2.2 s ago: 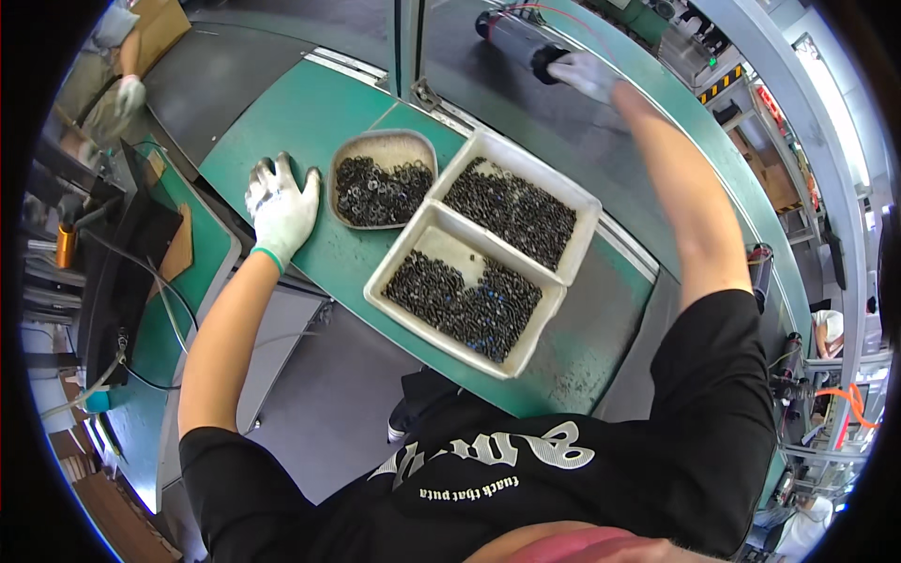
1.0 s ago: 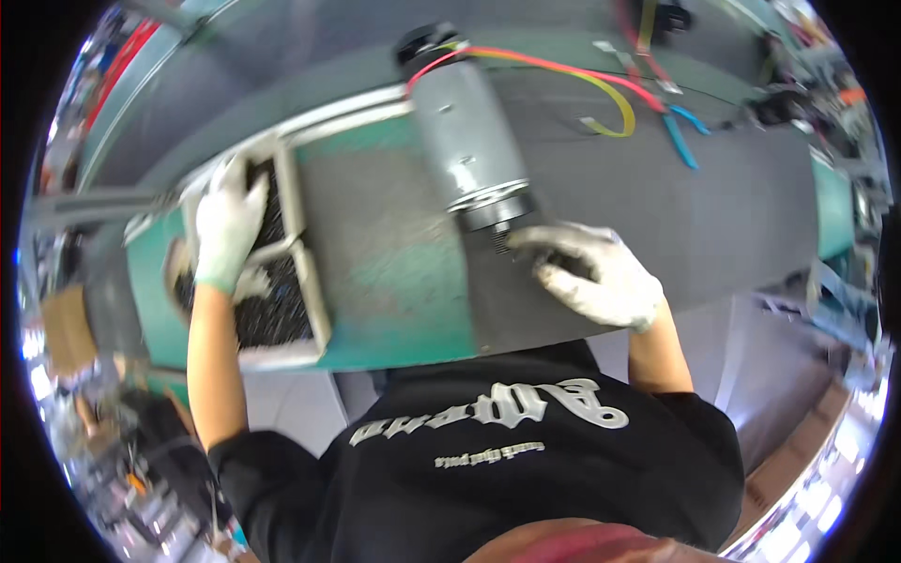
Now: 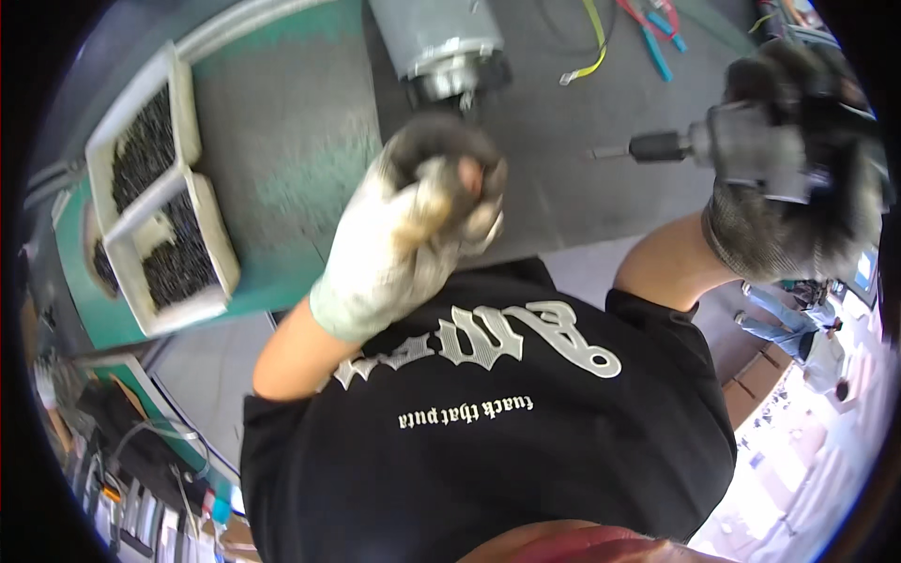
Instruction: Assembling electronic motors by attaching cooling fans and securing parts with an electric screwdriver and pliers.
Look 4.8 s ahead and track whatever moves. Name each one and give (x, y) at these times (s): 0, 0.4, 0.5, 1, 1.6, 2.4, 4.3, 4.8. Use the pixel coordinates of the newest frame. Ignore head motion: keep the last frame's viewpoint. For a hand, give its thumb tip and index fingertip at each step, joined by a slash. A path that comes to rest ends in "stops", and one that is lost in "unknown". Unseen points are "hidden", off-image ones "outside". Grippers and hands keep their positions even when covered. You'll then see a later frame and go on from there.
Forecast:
grey cylindrical motor with black fan and wires: (439, 28) (439, 28) (439, 28) (439, 28) (425, 105) (433, 93) (429, 101) (429, 101)
grey and black power screwdriver: (753, 148) (722, 133) (720, 138) (728, 169) (643, 68) (598, 76) (653, 142) hidden
small black screw: hidden (500, 153) (510, 160) (537, 214) (494, 103) (458, 111) hidden hidden
left hand: (435, 171)/(462, 136) (463, 150)/(495, 137) (470, 156)/(498, 146) (513, 175)/(525, 216) (440, 118)/(495, 130) (454, 120)/(502, 125) (230, 272)/(214, 214) (407, 173)/(448, 165)
right hand: (729, 146)/(713, 60) (665, 147)/(649, 74) (665, 150)/(649, 76) (723, 149)/(707, 86) (658, 82)/(647, 24) (683, 57)/outside (788, 127)/(762, 54) unknown

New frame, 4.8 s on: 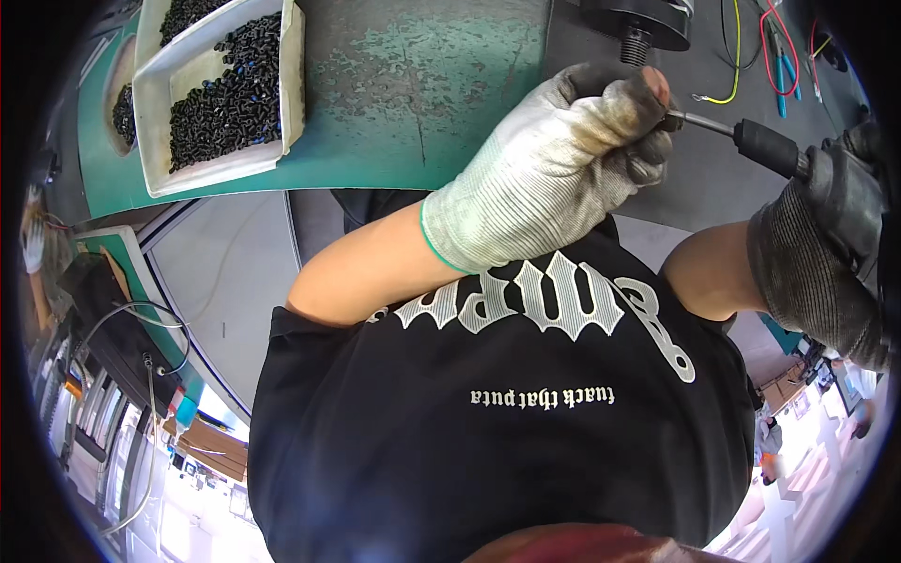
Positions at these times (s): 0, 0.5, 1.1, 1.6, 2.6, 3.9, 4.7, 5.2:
grey cylindrical motor with black fan and wires: (636, 17) (636, 17) (636, 17) (636, 17) (659, 12) outside outside outside
grey and black power screwdriver: hidden hidden (821, 155) (819, 143) (797, 103) (859, 180) hidden hidden
blue-handled pliers: (783, 70) (783, 70) (783, 70) (783, 70) (783, 70) (783, 70) (813, 69) (820, 76)
small black screw: (673, 121) (668, 105) (668, 116) (662, 92) hidden hidden hidden hidden
left hand: (617, 67)/(654, 82) (653, 74)/(654, 72) (671, 76)/(672, 130) (644, 38)/(657, 92) (660, 70)/(663, 90) (650, 75)/(613, 63) (635, 61)/(658, 84) (645, 65)/(650, 86)

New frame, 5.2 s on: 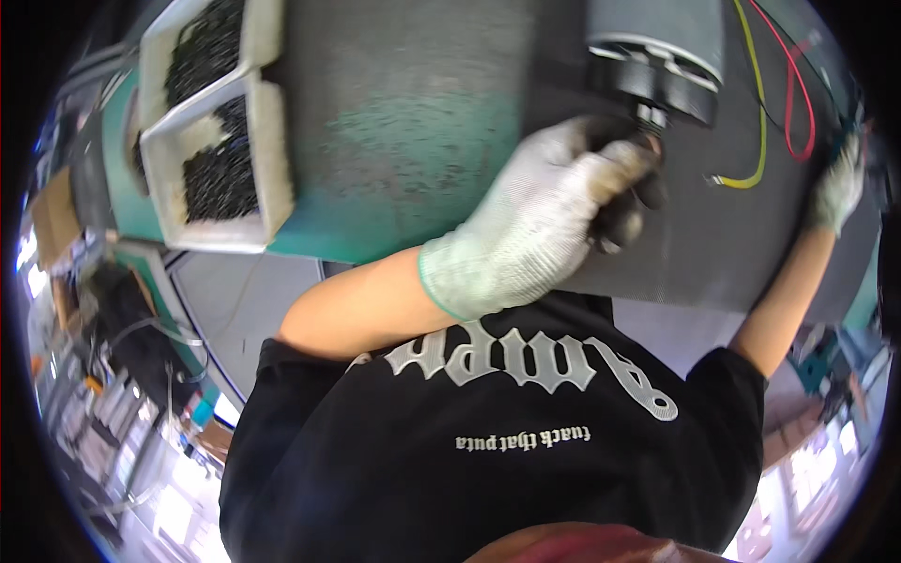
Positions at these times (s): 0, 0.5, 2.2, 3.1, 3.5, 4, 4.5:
grey cylindrical motor with black fan and wires: (655, 37) outside outside outside outside outside (697, 65)
blue-handled pliers: (853, 124) (839, 144) hidden hidden hidden hidden hidden
left hand: (642, 140)/(652, 160) (148, 149)/(146, 144) unknown
right hand: (851, 142)/(848, 126) (836, 158)/(841, 133) unknown

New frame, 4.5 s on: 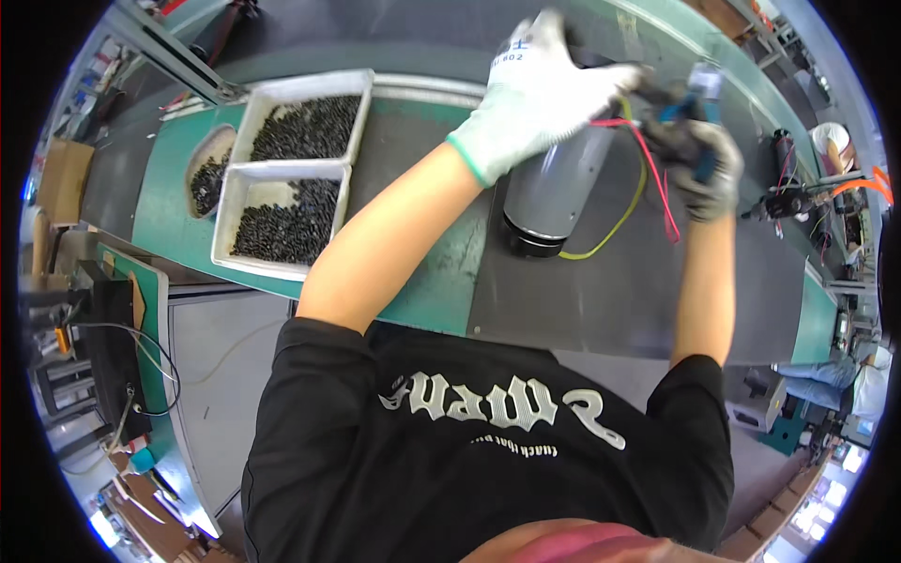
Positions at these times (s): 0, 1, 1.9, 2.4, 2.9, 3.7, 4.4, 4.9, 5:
grey cylindrical motor with black fan and wires: (560, 176) (662, 213) (625, 268) (612, 268) (616, 243) (617, 247) (676, 211) (658, 59) (686, 80)
blue-handled pliers: (687, 110) (753, 210) (749, 206) (714, 231) (742, 239) (713, 274) (706, 250) (703, 242) (703, 242)
left hand: (631, 89)/(572, 55) (689, 285)/(678, 148) (605, 340)/(638, 204) (588, 338)/(648, 221) (603, 334)/(658, 255) (665, 318)/(671, 164) (670, 282)/(683, 124) (211, 298)/(192, 282) (189, 268)/(173, 258)
right hand: (696, 132)/(677, 113) (745, 222)/(721, 159) (733, 204)/(732, 161) (710, 239)/(724, 222) (725, 251)/(748, 202) (723, 293)/(743, 224) (628, 281)/(634, 229) (685, 54)/(681, 54) (682, 48)/(681, 46)

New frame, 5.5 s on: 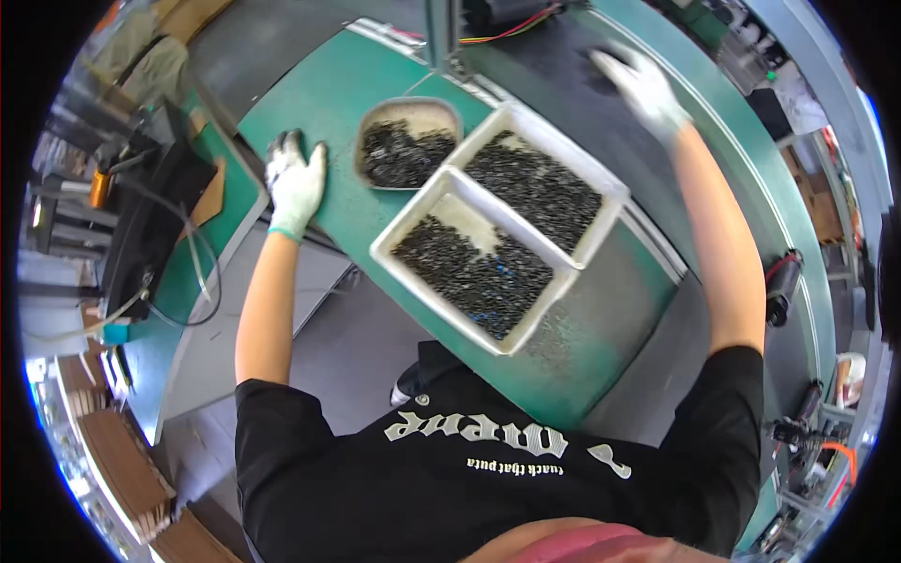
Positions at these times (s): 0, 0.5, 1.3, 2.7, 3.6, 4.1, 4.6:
grey cylindrical motor with black fan and wires: (500, 11) (570, 7) (705, 241) (666, 332) (666, 332) (666, 332) (648, 362)
grey and black power screwdriver: (795, 436) (795, 436) (795, 436) (782, 431) (741, 453) (718, 447) (719, 419)
left hand: (320, 146)/(296, 130) (360, 126)/(332, 107) (319, 143)/(301, 127) (553, 156)/(541, 135) (655, 397)/(667, 394) (652, 403)/(648, 420) (635, 369)/(642, 392)
right hand: (603, 56)/(594, 57) outside (711, 313)/(720, 318) (781, 426)/(795, 414) (739, 468)/(756, 446) (730, 453)/(745, 435) (730, 432)/(744, 421)

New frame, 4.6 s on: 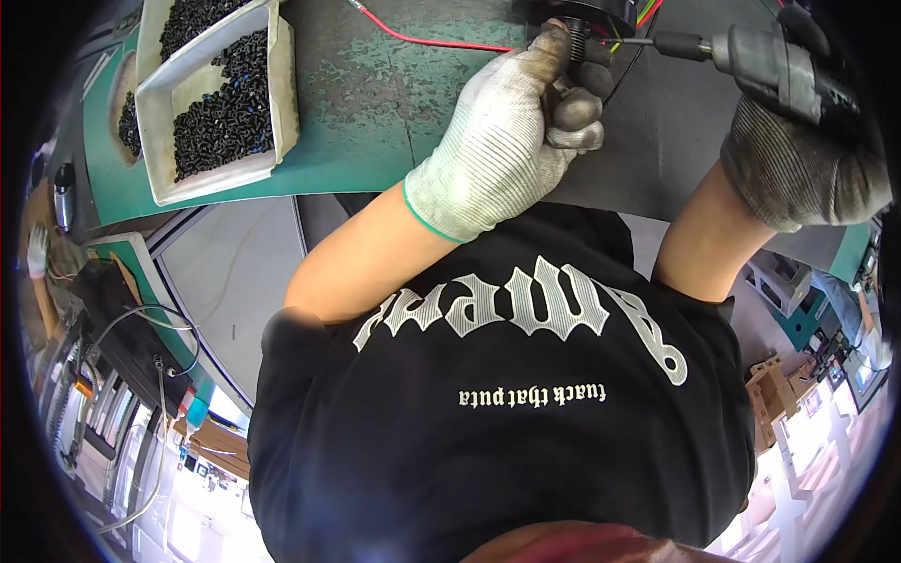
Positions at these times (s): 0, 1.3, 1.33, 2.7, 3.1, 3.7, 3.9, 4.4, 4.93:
grey cylindrical motor with black fan and wires: (580, 11) outside outside (639, 27) stops
grey and black power screwdriver: (777, 73) (846, 144) (844, 142) hidden (814, 191) (798, 157) (805, 143) (800, 94) (762, 63)
left hand: (545, 27)/(591, 57) (641, 75)/(614, 74) (638, 79)/(610, 65) (602, 94)/(640, 118) (616, 92)/(624, 104) (650, 95)/(659, 112) (640, 68)/(659, 101) (651, 81)/(644, 87) (656, 87)/(647, 90)

